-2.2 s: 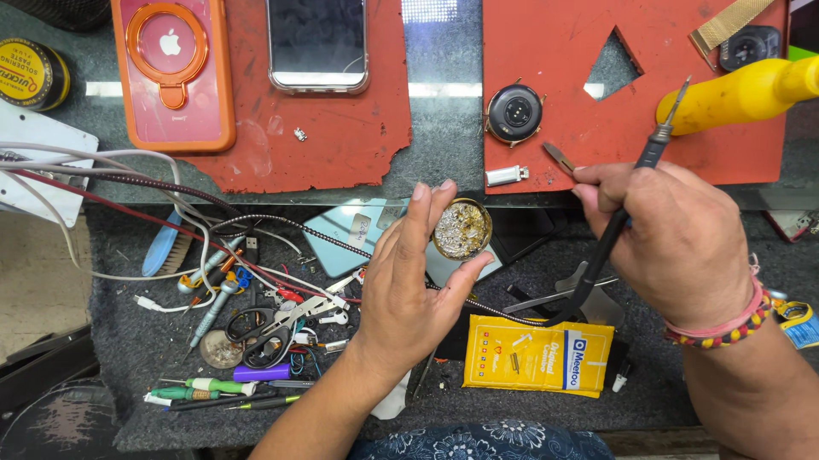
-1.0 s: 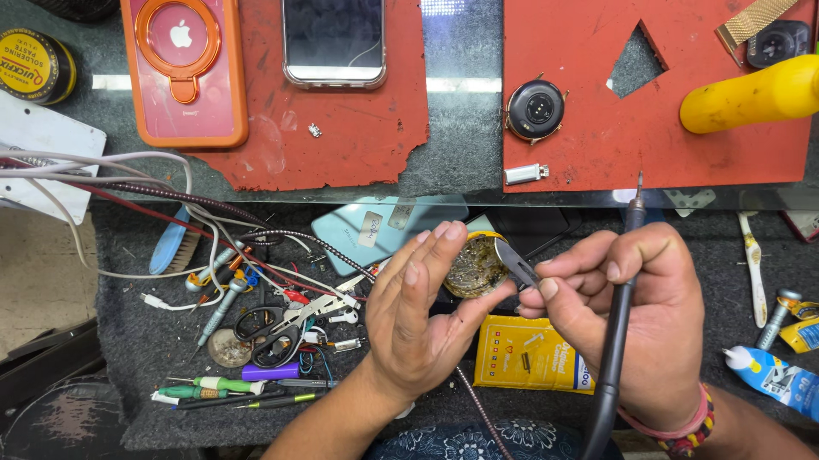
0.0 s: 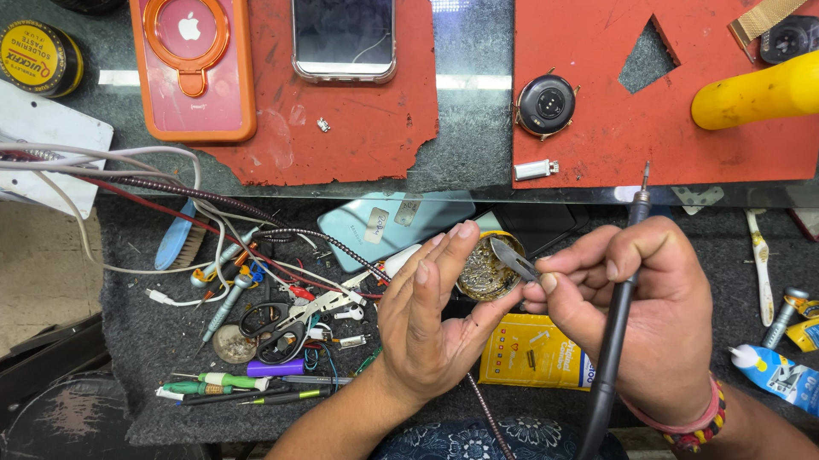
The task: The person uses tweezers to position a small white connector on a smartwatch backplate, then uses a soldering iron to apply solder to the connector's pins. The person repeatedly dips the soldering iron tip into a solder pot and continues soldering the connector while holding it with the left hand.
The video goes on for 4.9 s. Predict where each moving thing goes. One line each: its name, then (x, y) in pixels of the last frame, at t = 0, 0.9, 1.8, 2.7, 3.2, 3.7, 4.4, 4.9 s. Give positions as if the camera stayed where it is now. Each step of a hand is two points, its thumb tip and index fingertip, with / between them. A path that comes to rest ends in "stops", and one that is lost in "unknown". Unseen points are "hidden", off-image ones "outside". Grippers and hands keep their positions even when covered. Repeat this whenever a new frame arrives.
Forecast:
small round solder tin: (489, 266) (492, 264) (494, 276) (497, 276) (497, 275) (498, 277) (449, 181) (446, 157)
black soldering iron: (622, 302) (635, 281) (638, 296) (639, 289) (635, 285) (638, 278) (666, 254) (670, 282)
small flat metal tweezers: (517, 261) (520, 256) (527, 259) (520, 253) (519, 252) (523, 259) (605, 191) (593, 234)
left hand: (521, 293)/(424, 260) (526, 298)/(420, 244) (521, 327)/(402, 230) (522, 327)/(427, 234) (520, 330)/(430, 231) (517, 331)/(429, 225) (474, 220)/(431, 174) (503, 203)/(501, 173)
right hand: (561, 283)/(611, 267) (568, 271)/(619, 260) (556, 279)/(621, 286) (541, 285)/(603, 300) (552, 278)/(619, 279) (568, 272)/(635, 259) (613, 238)/(622, 244) (612, 274)/(628, 278)

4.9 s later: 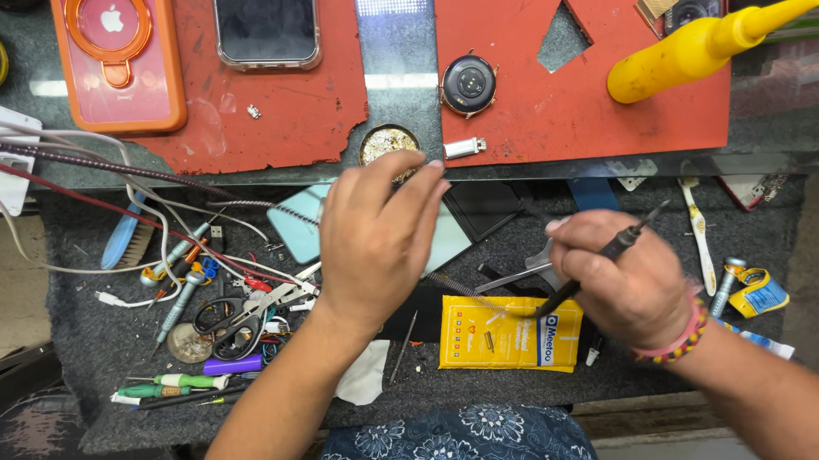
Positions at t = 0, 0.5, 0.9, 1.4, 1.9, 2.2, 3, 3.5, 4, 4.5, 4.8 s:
black soldering iron: (601, 258) (626, 288) (608, 239) (583, 225) (544, 222) (528, 224) (580, 234) (566, 249) (562, 251) stops
small flat metal tweezers: (534, 218) (530, 254) (530, 254) (530, 254) hidden hidden hidden hidden hidden hidden hidden
small white connector: (463, 148) (469, 152) (488, 167) (470, 154) (467, 161) stops
left hand: (442, 190)/(435, 161) (464, 173)/(454, 147) (477, 190)/(472, 173) (460, 170)/(454, 160) (455, 166)/(448, 169) (456, 165)/(448, 168) (456, 173)/(445, 175) (458, 175)/(448, 174) (457, 175)/(448, 174) (468, 185)/(454, 164) (450, 206)/(459, 177)
right hand: (553, 255)/(563, 257) (574, 312)/(593, 277) (539, 237)/(584, 234) (531, 211)/(566, 211) (507, 215)/(531, 213) (503, 212)/(515, 214) (554, 233)/(549, 216) (518, 241)/(535, 233) (516, 244)/(528, 239) stops

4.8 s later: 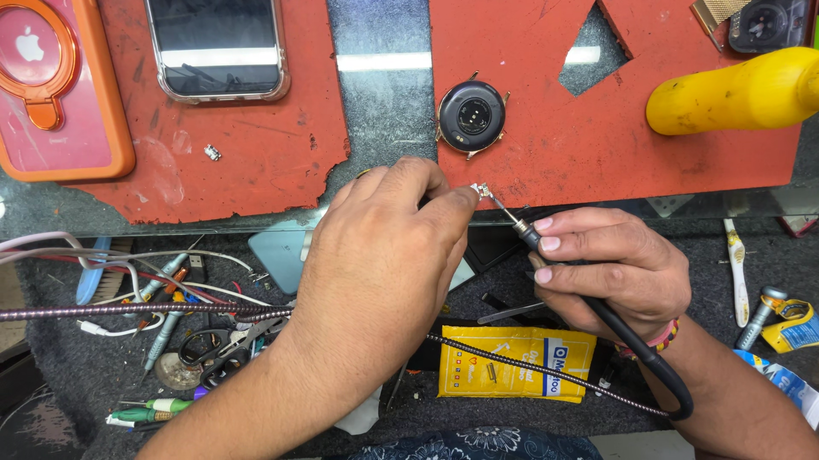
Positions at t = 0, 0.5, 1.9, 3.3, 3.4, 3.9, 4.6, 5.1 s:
black soldering iron: (580, 286) (578, 286) (584, 285) (636, 357) (635, 366) (624, 385) (617, 385) (619, 349)
small white connector: (476, 192) (475, 191) (475, 191) (521, 344) (523, 346) (521, 349) (522, 353) (521, 334)
left hand: (456, 237)/(467, 201) (458, 231)/(464, 202) (455, 236)/(467, 204) (494, 370)/(507, 340) (496, 374)/(508, 343) (495, 381)/(507, 349) (498, 397)/(513, 363) (478, 356)/(509, 331)
right hand: (528, 267)/(545, 274) (525, 268)/(542, 274) (530, 267)/(546, 274) (538, 312)/(605, 339) (536, 320)/(607, 352) (529, 332)/(598, 374) (527, 357)/(592, 386) (538, 325)/(604, 341)

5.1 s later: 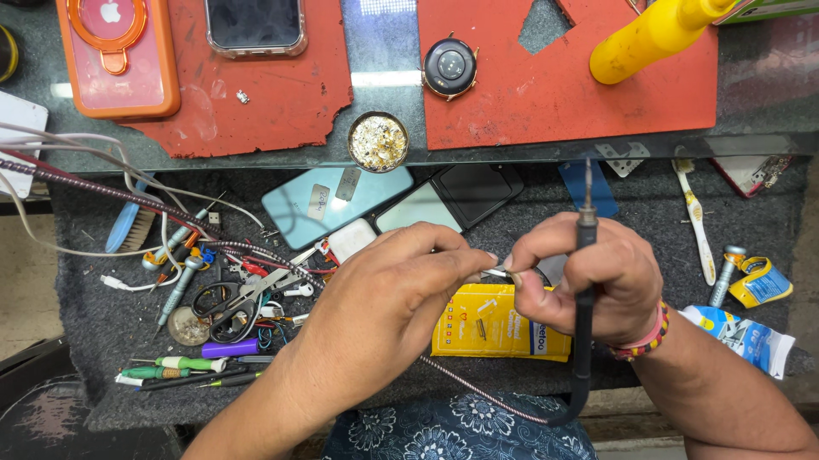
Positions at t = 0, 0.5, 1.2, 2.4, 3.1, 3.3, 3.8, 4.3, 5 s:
black soldering iron: (585, 284) (581, 279) (574, 288) (521, 245) (524, 267) (518, 265) (536, 203) (522, 190) (554, 209)
small white connector: (499, 271) (491, 263) (487, 260) (447, 202) (443, 212) (440, 205) (434, 219) (435, 213) (443, 211)
left hand: (460, 284)/(486, 261) (472, 276)/(487, 246) (480, 282)/(481, 244) (445, 214)/(435, 189) (439, 218)/(436, 195) (435, 215)/(430, 191) (439, 234)/(426, 206) (439, 226)/(426, 202) (447, 222)/(430, 203)
right hand: (517, 275)/(570, 272) (515, 270)/(560, 253) (498, 269)/(544, 275) (470, 254)/(495, 227) (496, 270)/(491, 241) (488, 256)/(505, 243) (489, 197)/(493, 185) (479, 185)/(491, 182) (505, 273)/(507, 215)

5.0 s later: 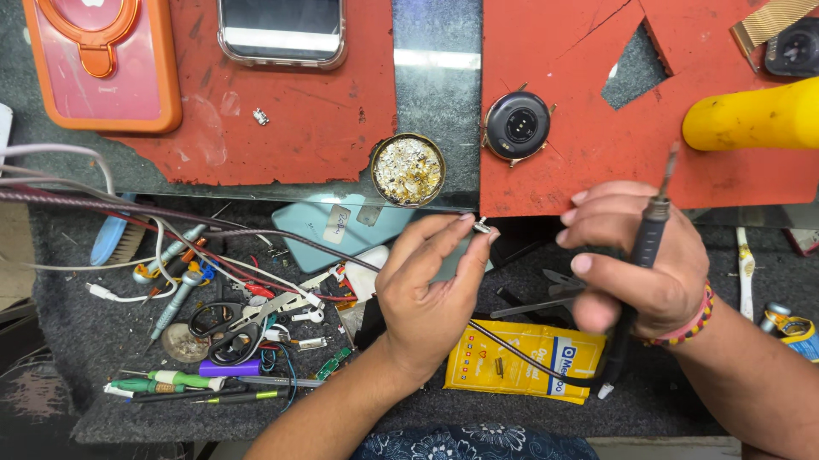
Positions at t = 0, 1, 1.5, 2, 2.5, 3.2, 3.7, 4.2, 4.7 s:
black soldering iron: (637, 266) (597, 287) (595, 290) (591, 291) (592, 290) (594, 290) (643, 281) (612, 303) (617, 310)
small white connector: (482, 227) (482, 230) (485, 231) (484, 232) (482, 232) (483, 232) (494, 259) (505, 286) (503, 286)
left hand: (485, 239)/(469, 217) (486, 244)/(470, 220) (486, 244)/(470, 221) (484, 244)/(469, 222) (483, 245)/(470, 221) (483, 244)/(471, 223) (489, 259)/(480, 242) (493, 292)/(494, 279) (495, 305)/(495, 284)
right hand: (565, 329)/(573, 259) (558, 285)/(576, 272) (554, 290)/(575, 281) (557, 299)/(571, 285) (565, 303)/(572, 284) (568, 303)/(575, 284) (586, 289)/(614, 278) (520, 324)/(576, 304) (522, 312)/(581, 313)

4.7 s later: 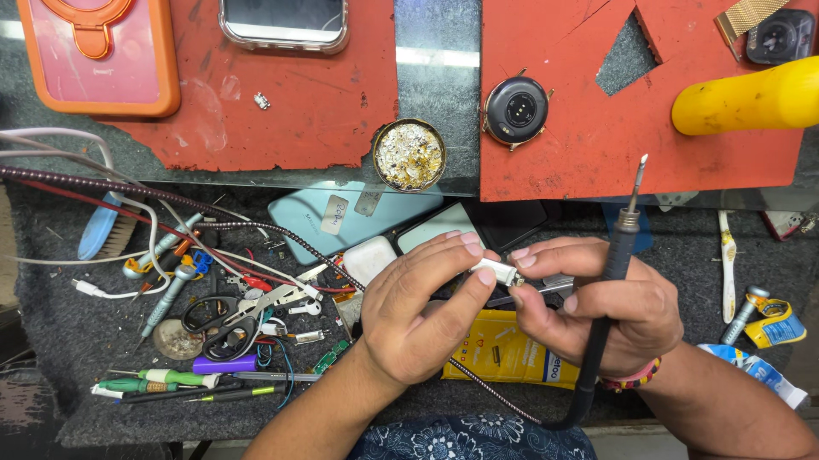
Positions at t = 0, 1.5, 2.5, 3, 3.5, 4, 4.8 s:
black soldering iron: (609, 291) (620, 215) (574, 217) (625, 215) (571, 215) (569, 203) (569, 199)
small white connector: (496, 271) (480, 197) (480, 197) (483, 197) stops
left hand: (489, 290)/(489, 268) (468, 238)/(496, 195) stops
right hand: (515, 298)/(574, 295) (530, 217)/(587, 218) (518, 216)/(547, 221) (543, 230)/(592, 232) (517, 217)/(546, 213) stops

